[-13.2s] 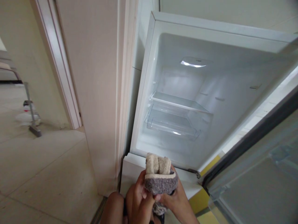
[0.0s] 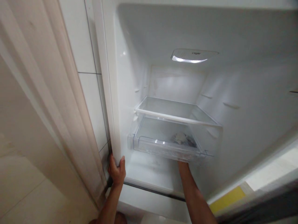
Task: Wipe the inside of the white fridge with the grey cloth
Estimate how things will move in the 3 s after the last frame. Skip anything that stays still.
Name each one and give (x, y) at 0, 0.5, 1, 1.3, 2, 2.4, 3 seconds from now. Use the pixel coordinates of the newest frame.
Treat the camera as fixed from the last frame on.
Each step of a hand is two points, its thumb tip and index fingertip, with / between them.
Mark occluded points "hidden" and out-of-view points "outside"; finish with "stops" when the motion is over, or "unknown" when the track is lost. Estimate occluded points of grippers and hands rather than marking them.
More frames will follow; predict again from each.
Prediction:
grey and cream patterned cloth: hidden hidden hidden (210, 131) (173, 126) (156, 158) (154, 157)
left hand: (122, 157)/(114, 153) (122, 158)/(115, 153) (122, 158)/(116, 153) (122, 158)/(116, 153) (119, 174)/(106, 165) (189, 215)/(154, 169) (165, 167)/(146, 149)

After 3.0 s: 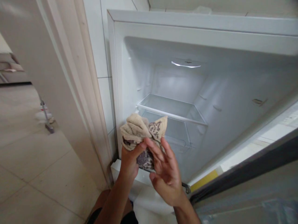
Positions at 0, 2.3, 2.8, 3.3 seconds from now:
grey and cream patterned cloth: (142, 138) hidden (170, 135) (150, 123)
right hand: (151, 172)/(163, 141) (162, 146)/(170, 138) stops

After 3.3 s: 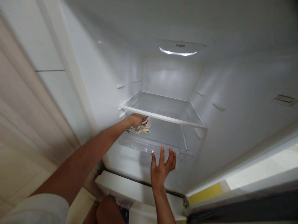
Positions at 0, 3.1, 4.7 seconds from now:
grey and cream patterned cloth: (141, 126) (171, 127) (147, 142)
left hand: (142, 125)/(147, 122) (167, 115)/(170, 116) (134, 174)/(146, 133)
right hand: (154, 153)/(161, 148) (151, 189)/(145, 189) (142, 161)/(163, 128)

